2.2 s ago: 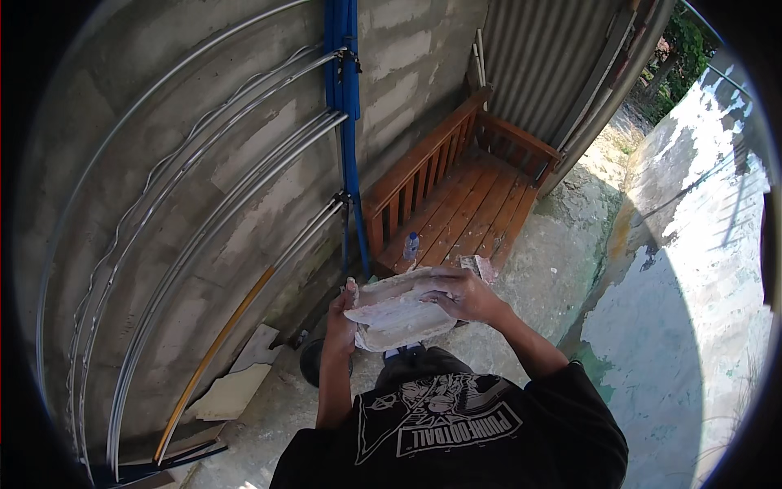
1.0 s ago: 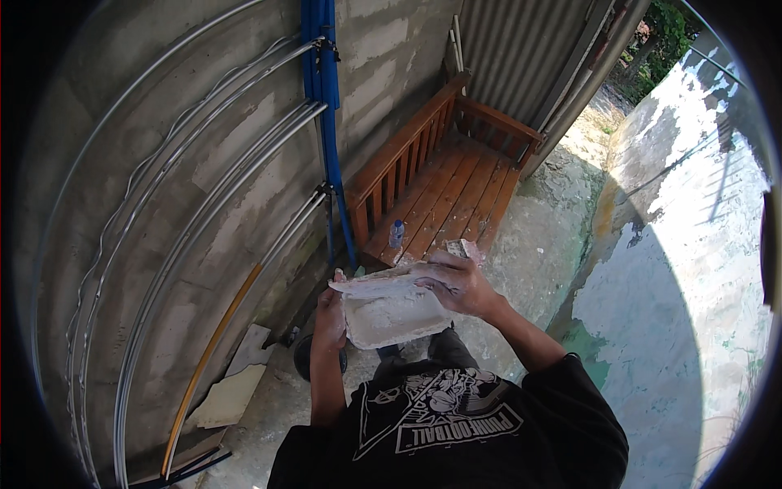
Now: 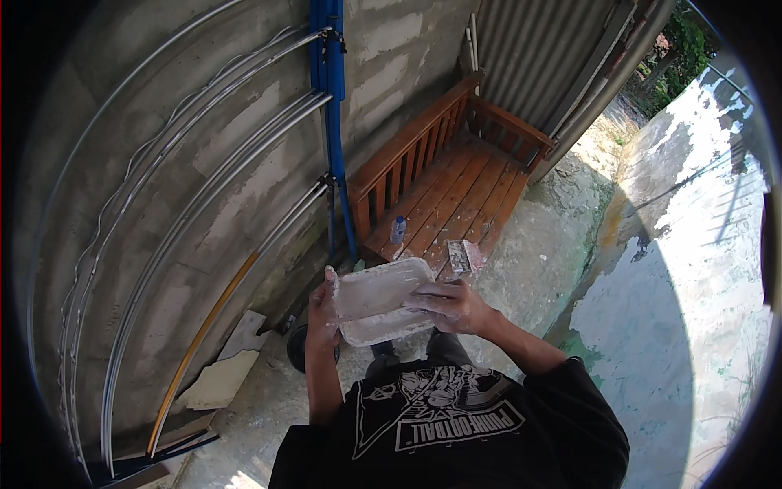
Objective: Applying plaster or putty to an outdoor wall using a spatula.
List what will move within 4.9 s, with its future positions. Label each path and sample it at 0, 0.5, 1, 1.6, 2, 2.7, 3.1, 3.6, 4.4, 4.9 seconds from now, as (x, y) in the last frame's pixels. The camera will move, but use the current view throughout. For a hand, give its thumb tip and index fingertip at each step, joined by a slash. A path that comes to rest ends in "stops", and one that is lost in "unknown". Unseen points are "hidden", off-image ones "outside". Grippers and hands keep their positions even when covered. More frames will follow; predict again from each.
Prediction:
rectangular plastic putty tray: (385, 302) (370, 306) (367, 310) (372, 312) (372, 306) (402, 306) (404, 302) (398, 295) (407, 301) (419, 302)
wide pink plastic scraper: (379, 315) (364, 328) (358, 327) (360, 311) (361, 311) (402, 285) (401, 307) (395, 315) (405, 302) (421, 281)
left hand: (328, 272)/(353, 280) (307, 280)/(332, 284) (305, 283)/(329, 291) (310, 278)/(335, 287) (312, 276)/(340, 284) (352, 261)/(374, 277) (352, 259)/(375, 274) (345, 255)/(365, 272) (360, 254)/(377, 274) (368, 252)/(388, 268)
right hand: (427, 310)/(408, 299) (416, 321)/(396, 313) (409, 324)/(387, 315) (405, 309)/(394, 297) (406, 309)/(392, 302) (441, 297)/(435, 280) (448, 317)/(440, 297) (444, 314)/(429, 303) (451, 312)/(441, 298) (459, 294)/(458, 279)

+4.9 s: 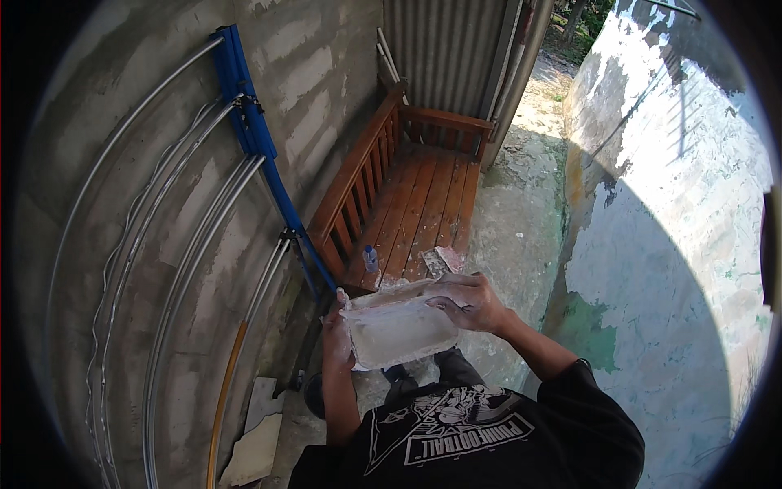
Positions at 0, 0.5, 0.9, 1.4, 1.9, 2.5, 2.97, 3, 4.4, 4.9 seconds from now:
rectangular plastic putty tray: (401, 325) (391, 318) (395, 319) (397, 317) (395, 318) (384, 319) (394, 326) stops
wide pink plastic scraper: (392, 308) (393, 335) (395, 326) (390, 315) (392, 322) (381, 331) (380, 308) (379, 309) (390, 336) (381, 306)
right hand: (431, 308)/(425, 295) (438, 328)/(421, 318) (436, 315)/(425, 304) (433, 317)/(415, 308) (433, 311)/(423, 301) (424, 322)/(414, 310) (424, 310)/(410, 296) (424, 311)/(409, 298) (434, 323)/(425, 313) (424, 310)/(415, 298)

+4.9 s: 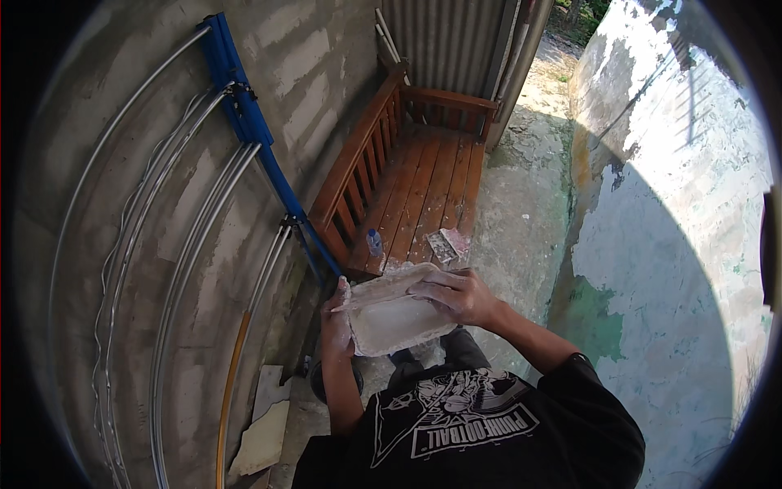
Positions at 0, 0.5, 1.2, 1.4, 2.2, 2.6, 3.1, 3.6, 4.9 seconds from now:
rectangular plastic putty tray: (398, 311) (399, 313) (401, 312) (402, 314) (391, 316) (390, 319) (384, 327) (381, 333) (376, 314)
wide pink plastic scraper: (382, 296) (391, 312) (401, 328) (399, 318) (388, 332) (378, 322) (371, 321) (352, 309) (352, 309)
left hand: (343, 283)/(364, 290) (343, 286)/(362, 294) (345, 287)/(362, 296) (343, 288)/(361, 295) (333, 293)/(351, 300) (329, 296)/(348, 302) (322, 306)/(342, 312) (323, 326)/(336, 319) (351, 326)/(353, 326)
right hand: (427, 300)/(417, 287) (435, 308)/(423, 294) (442, 317)/(432, 305) (437, 307)/(428, 296) (434, 318)/(418, 309) (429, 318)/(410, 308) (413, 319)/(400, 310) (389, 296)/(380, 281) (418, 276)/(423, 276)

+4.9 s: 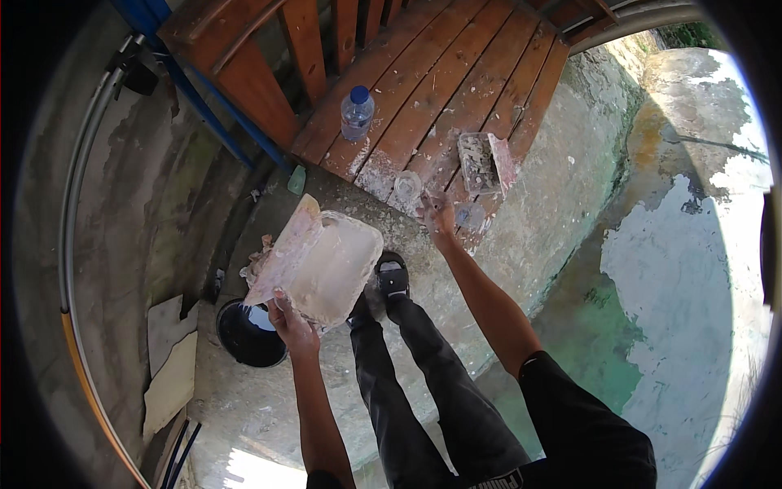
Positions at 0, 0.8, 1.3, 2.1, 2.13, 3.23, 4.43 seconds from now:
rectangular plastic putty tray: (330, 269) (248, 337) (233, 336) (231, 339) (230, 338) (253, 311) (277, 313)
wide pink plastic scraper: (283, 251) (210, 351) (195, 349) (190, 350) (189, 348) (211, 317) (235, 307)
small clear plastic cup: (407, 188) (332, 279) hidden hidden hidden (298, 284) (254, 316)
left hand: (276, 294)/(282, 284) (229, 382)/(229, 371) (219, 382)/(214, 373) (231, 375)/(206, 372) (234, 370)/(208, 368) (220, 355)/(226, 342) (241, 350)/(247, 335)
right hand: (422, 194)/(428, 194) (360, 267)/(365, 263) (309, 282)/(305, 276) (307, 275)/(312, 272) (311, 269)/(315, 265) (323, 283)/(324, 264) (299, 313)/(281, 292)

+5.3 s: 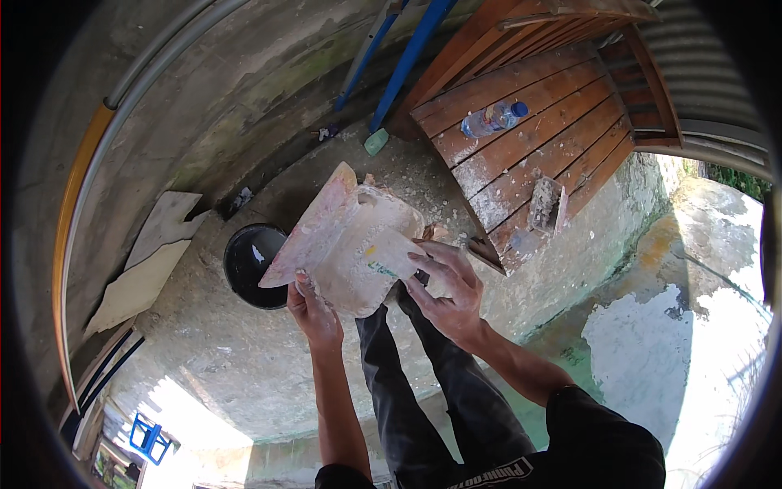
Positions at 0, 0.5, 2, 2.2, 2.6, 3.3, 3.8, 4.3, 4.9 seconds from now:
rectangular plastic putty tray: (363, 252) (384, 244) (510, 297) (570, 344) (629, 400) (676, 435) (682, 482) outside outside
wide pink plastic scraper: (313, 226) (330, 220) (497, 241) (618, 301) (727, 412) hidden hidden hidden hidden
small clear plastic cup: (390, 256) (386, 290) (590, 231) hidden hidden hidden hidden hidden hidden
left hand: (300, 279)/(309, 265) (317, 272)/(325, 257) (462, 274)/(460, 257) (558, 309)/(551, 297) (663, 373)/(643, 348) unknown
right hand: (414, 275)/(418, 251) (409, 307)/(413, 284) (590, 261)/(594, 227) (658, 334)/(682, 283) unknown

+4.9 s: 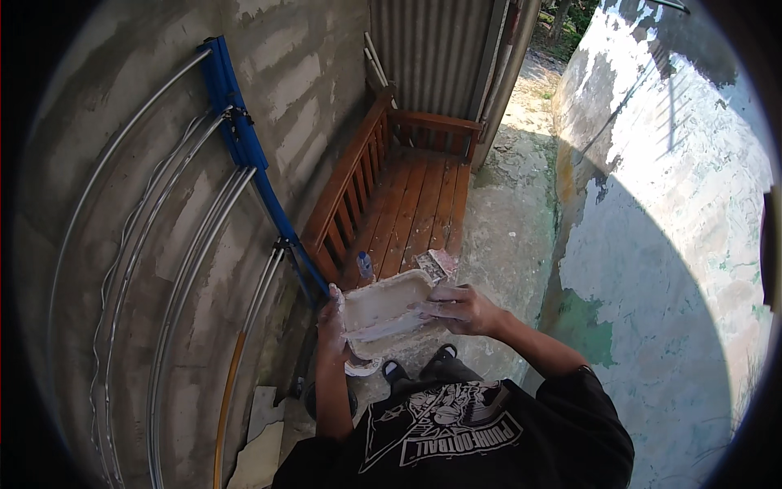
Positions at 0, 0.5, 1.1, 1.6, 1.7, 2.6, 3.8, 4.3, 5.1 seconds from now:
wide pink plastic scraper: (387, 328) (398, 318) (391, 322) (383, 315) (381, 317) (381, 306) (392, 321) (395, 329) (385, 345)
left hand: (331, 290)/(355, 296) (345, 279)/(371, 286) (336, 287)/(361, 292) (333, 288)/(357, 295) (334, 288)/(358, 295) (334, 287)/(357, 294) (336, 289)/(359, 295) (338, 286)/(360, 294) (333, 299)/(354, 308)
right hand: (439, 319)/(417, 305) (447, 311)/(429, 298) (442, 317)/(421, 308) (436, 320)/(415, 305) (432, 320)/(415, 308) (430, 315)/(413, 292) (440, 317)/(423, 306) (444, 318)/(428, 309) (430, 334)/(413, 324)

